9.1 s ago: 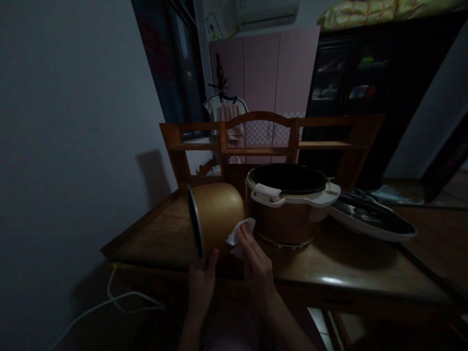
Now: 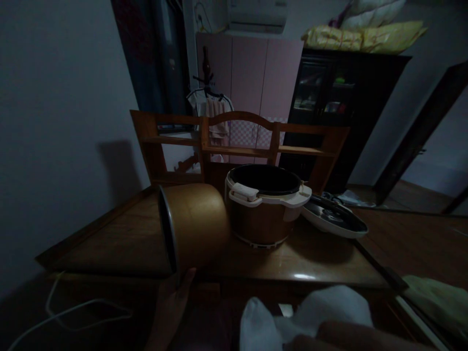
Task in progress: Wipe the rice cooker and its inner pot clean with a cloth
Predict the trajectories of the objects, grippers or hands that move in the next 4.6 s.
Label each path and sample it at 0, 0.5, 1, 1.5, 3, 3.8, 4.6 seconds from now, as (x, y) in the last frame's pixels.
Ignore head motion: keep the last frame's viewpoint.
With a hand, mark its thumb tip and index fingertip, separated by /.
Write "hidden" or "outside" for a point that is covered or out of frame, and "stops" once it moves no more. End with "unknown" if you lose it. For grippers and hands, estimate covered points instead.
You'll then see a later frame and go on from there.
white wiping cloth: hidden hidden (247, 247) (190, 206) (206, 223) (203, 218) (204, 231)

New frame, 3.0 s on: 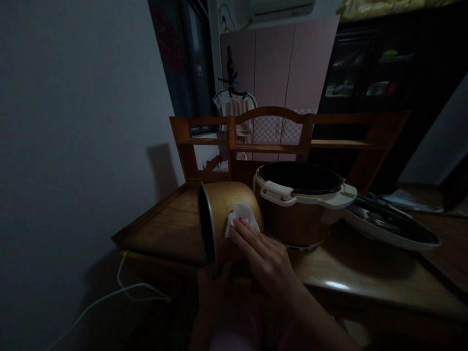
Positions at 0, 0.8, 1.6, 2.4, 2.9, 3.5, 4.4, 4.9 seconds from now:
golden inner pot: hidden (225, 218) (229, 214) (232, 229) (228, 230) (229, 231) stops
white wiping cloth: (242, 220) (238, 215) (240, 228) (265, 213) (244, 209) (248, 210) (259, 223) (263, 232)
right hand: (248, 248)/(232, 232) (246, 241)/(228, 225) (248, 257)/(230, 240) (273, 230)/(263, 210) (257, 229)/(239, 210) (259, 239)/(237, 219) (267, 259)/(248, 234) (275, 268)/(257, 248)

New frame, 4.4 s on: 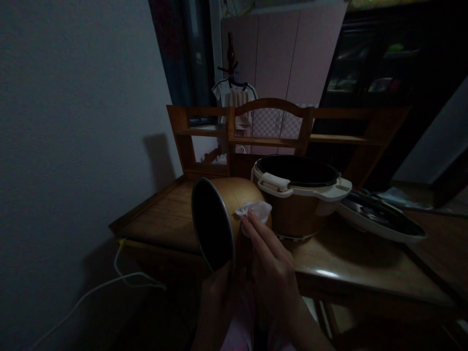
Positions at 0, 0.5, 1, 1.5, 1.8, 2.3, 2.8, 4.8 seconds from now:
white wiping cloth: (255, 212) (259, 221) (270, 227) (268, 242) (261, 243) (268, 248) stops
left hand: (238, 270)/(245, 257) (238, 269)/(243, 258) (236, 268)/(239, 261) (230, 263)/(230, 258) (231, 264)/(230, 259) (233, 264)/(233, 260) (233, 264)/(232, 261) (234, 264)/(232, 256)
right hand: (262, 246)/(244, 222) (269, 255)/(252, 236) (278, 257)/(263, 239) (274, 255)/(265, 240) (268, 251)/(255, 236) (286, 259)/(288, 243) (297, 278)/(275, 263) (246, 346)/(246, 345)

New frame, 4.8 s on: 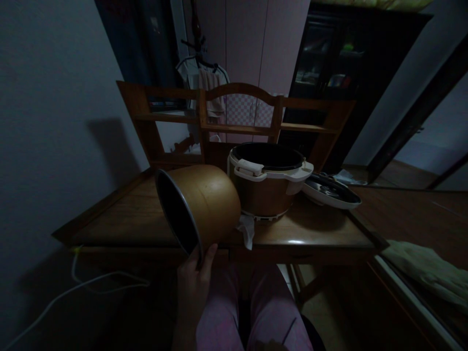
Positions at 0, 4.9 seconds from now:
left hand: (215, 247)/(213, 241) (210, 239)/(206, 234)

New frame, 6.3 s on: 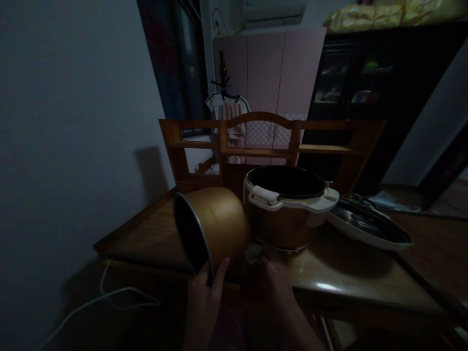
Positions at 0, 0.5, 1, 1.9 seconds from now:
white wiping cloth: (254, 253) (232, 216) (238, 220) (265, 248)
left hand: (227, 262)/(226, 259) (229, 284)/(230, 277) (228, 284)/(233, 274) (227, 278)/(227, 273)
right hand: (265, 264)/(255, 258) (246, 233)/(233, 213) (245, 253)/(231, 230) (273, 260)/(267, 235)

